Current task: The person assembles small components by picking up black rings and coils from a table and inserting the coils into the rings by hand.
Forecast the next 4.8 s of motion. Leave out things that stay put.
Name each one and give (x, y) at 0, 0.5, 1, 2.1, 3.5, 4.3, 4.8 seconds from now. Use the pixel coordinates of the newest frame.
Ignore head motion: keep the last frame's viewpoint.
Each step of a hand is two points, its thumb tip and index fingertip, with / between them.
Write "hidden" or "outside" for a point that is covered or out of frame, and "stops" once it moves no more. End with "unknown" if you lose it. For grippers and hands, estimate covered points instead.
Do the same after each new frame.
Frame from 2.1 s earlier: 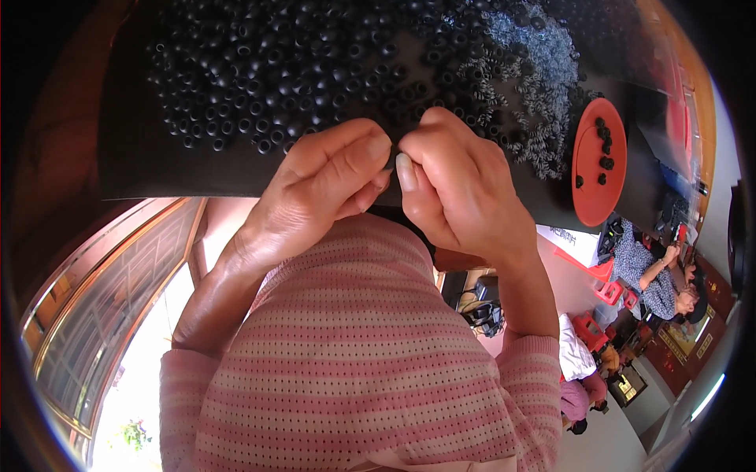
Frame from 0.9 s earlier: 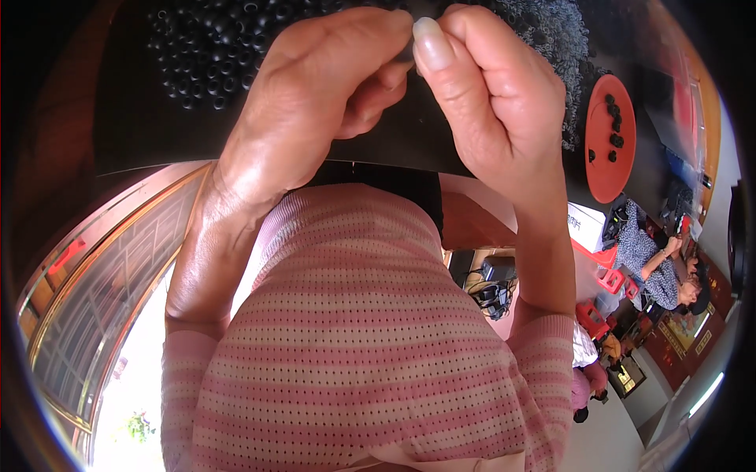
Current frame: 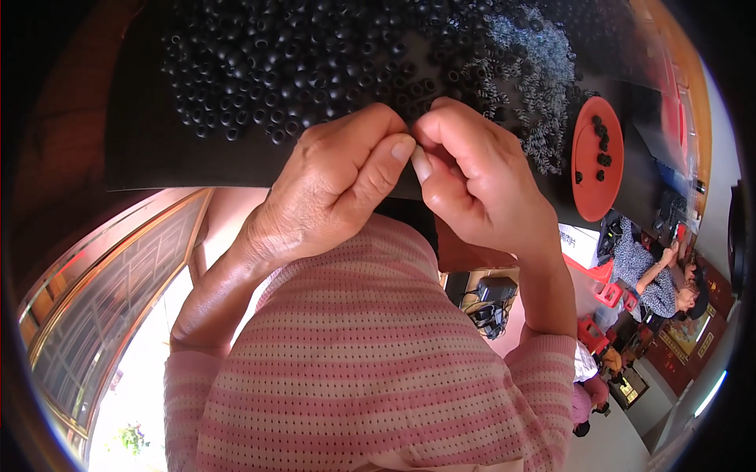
black plastic ring: hidden hidden (409, 115) hidden (428, 121) (405, 133) (401, 122)
left hand: (408, 141)/(396, 148) (409, 146)/(393, 149) (419, 127)/(404, 109) (408, 66)/(394, 127) (419, 106)/(426, 122) (393, 118)/(391, 156) (382, 100)/(393, 139)
right hand: (422, 153)/(426, 142) (425, 154)/(423, 138) (423, 141)/(414, 126) (425, 95)/(440, 107) (432, 135)/(438, 86) (417, 140)/(430, 122) (406, 144)/(432, 143)

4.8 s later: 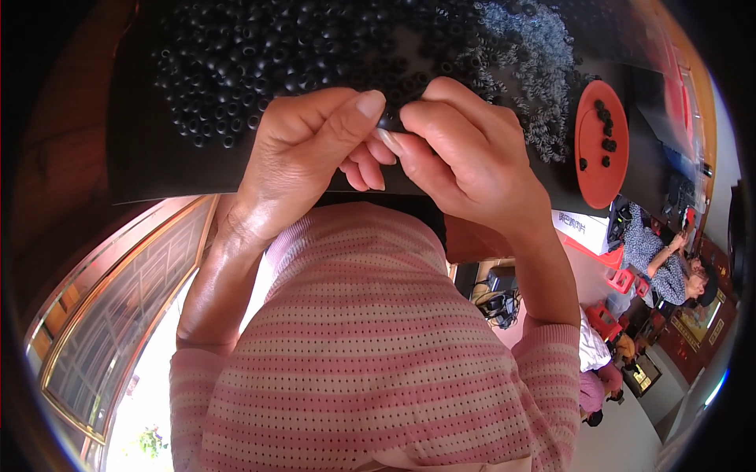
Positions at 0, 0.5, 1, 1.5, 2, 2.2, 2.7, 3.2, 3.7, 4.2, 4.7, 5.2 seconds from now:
black plastic ring: (391, 120) (395, 120) (404, 140) (430, 159) (610, 134) (606, 162) stops
black plastic ring: hidden hidden hidden hidden hidden (492, 141) (492, 141) (490, 146) (474, 157) (450, 155) (425, 159) (428, 156)
left hand: (371, 99)/(386, 137) (375, 124)/(389, 118) (390, 129)/(407, 138) (431, 159)/(438, 164) (623, 202)/(606, 197) (653, 208)/(638, 207) outside (127, 471)/outside (432, 148)/(440, 168) (427, 154)/(448, 140) (406, 135)/(434, 154) (418, 146)/(428, 160)
right hand: (400, 142)/(426, 139) (393, 139)/(393, 95) (400, 148)/(416, 138) (450, 154)/(448, 145) (611, 145)/(611, 138) (620, 160)/(619, 153) (580, 136)/(580, 125) (491, 156)/(496, 137) (465, 170)/(481, 144) (456, 166)/(454, 133) (435, 171)/(431, 140) (530, 85)/(529, 76)

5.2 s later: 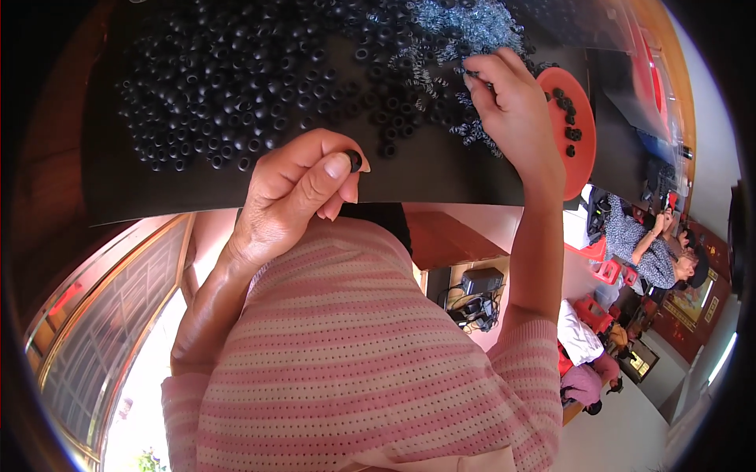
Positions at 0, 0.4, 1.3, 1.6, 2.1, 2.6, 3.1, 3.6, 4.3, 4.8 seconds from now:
black plastic ring: (352, 160) (357, 156) (358, 152) (357, 153) (349, 140) (342, 136) (335, 136) (335, 139) (333, 145) hidden
small metal coil: hidden hidden (465, 93) (460, 94) (420, 107) (358, 119) (341, 137) hidden hidden hidden
left hand: (343, 152)/(361, 165) (347, 148)/(365, 161) (349, 145)/(367, 156) (348, 144)/(366, 156) (336, 130)/(361, 146) (328, 126)/(360, 137) (319, 124)/(356, 135) (319, 126)/(359, 136) (334, 129)/(364, 155) unknown
right hand: (475, 79)/(474, 70) (474, 76)/(472, 67) (477, 99)/(476, 89) (470, 97)/(474, 88) (427, 116)/(431, 103) (381, 128)/(369, 110) (358, 146)/(352, 136) (373, 125)/(368, 103) (359, 42)/(358, 36) (360, 48)/(348, 34)

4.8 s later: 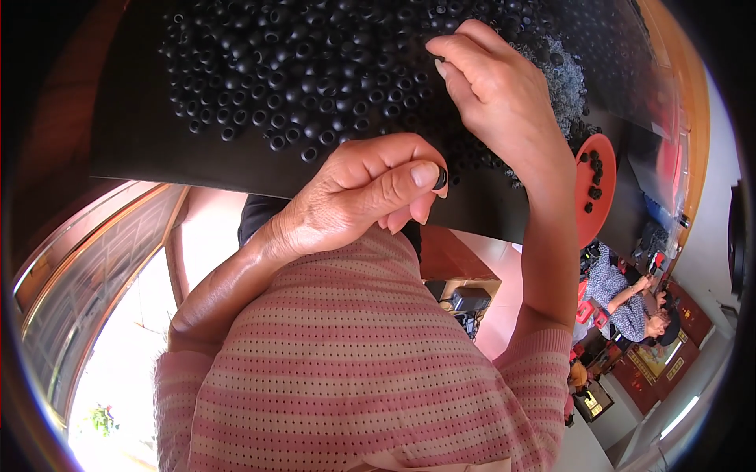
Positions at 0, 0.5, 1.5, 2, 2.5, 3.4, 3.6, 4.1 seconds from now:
black plastic ring: hidden hidden (429, 171) (432, 174) (432, 180) (435, 195) (440, 195) (433, 206)
small black plug: (438, 58) (441, 54) (471, 172) (465, 167) (451, 185) (444, 201) (449, 202) hidden
right hand: (449, 67)/(442, 49) (448, 62)/(444, 46) (467, 181)/(477, 164) (477, 175)/(471, 152) (453, 188)/(462, 172) (435, 204)/(453, 190) (438, 206)/(455, 193) (422, 222)/(435, 185)

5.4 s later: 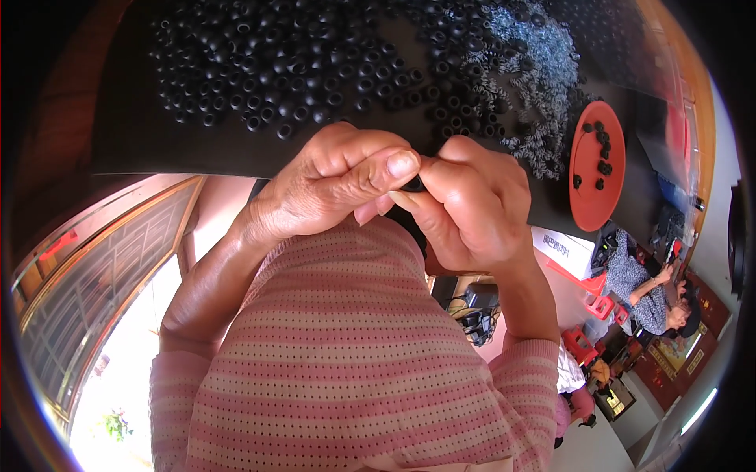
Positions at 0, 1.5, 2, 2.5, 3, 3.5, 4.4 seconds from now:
black plastic ring: hidden (459, 163) (410, 157) (415, 169) (418, 165) (420, 171) (421, 176)
left hand: (415, 151)/(380, 204) (414, 160)/(417, 177) (406, 137)/(417, 159) (410, 161)/(414, 175) (411, 158)/(412, 175) (411, 162)/(414, 179) (418, 179)/(413, 181)
right hand: (391, 191)/(410, 164) (456, 172)/(473, 159) (411, 169)/(416, 146) (513, 122)/(521, 108) (520, 81)/(509, 58) (502, 106)/(497, 91) (496, 83)/(492, 72)

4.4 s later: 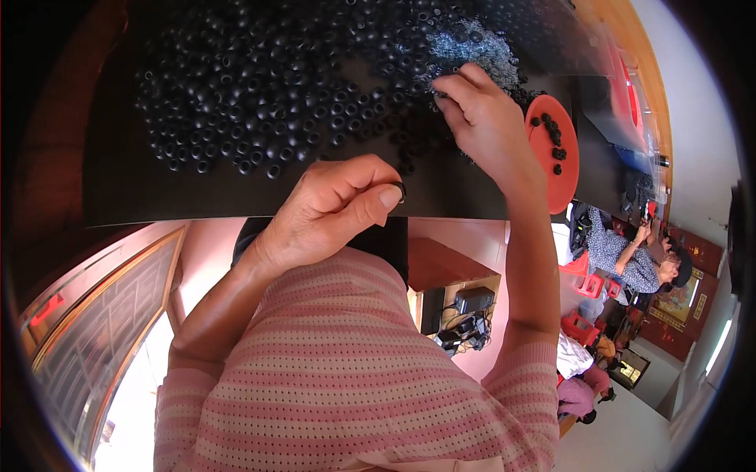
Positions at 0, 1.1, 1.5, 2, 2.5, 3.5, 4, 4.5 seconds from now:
black plastic ring: (399, 191) (398, 189) (387, 167) (386, 172) (392, 176) hidden hidden (389, 175)
small metal coil: hidden (436, 98) (403, 152) (389, 173) hidden hidden hidden hidden
small black plug: hidden hidden hidden hidden hidden (360, 60) (416, 132) (414, 166)
left hand: (397, 193)/(393, 197) (392, 185)/(397, 195) (374, 157)/(389, 176) (374, 156)/(391, 173) (378, 166)/(393, 181) (390, 174)/(401, 183) (400, 173)/(406, 185) (379, 165)/(391, 184)
right hand: (449, 100)/(444, 91) (449, 99)/(449, 97) (432, 147)/(424, 140) (410, 173)/(396, 156) (421, 124)/(412, 104) (369, 62)/(370, 54) (411, 137)/(414, 120) (423, 174)/(415, 147)

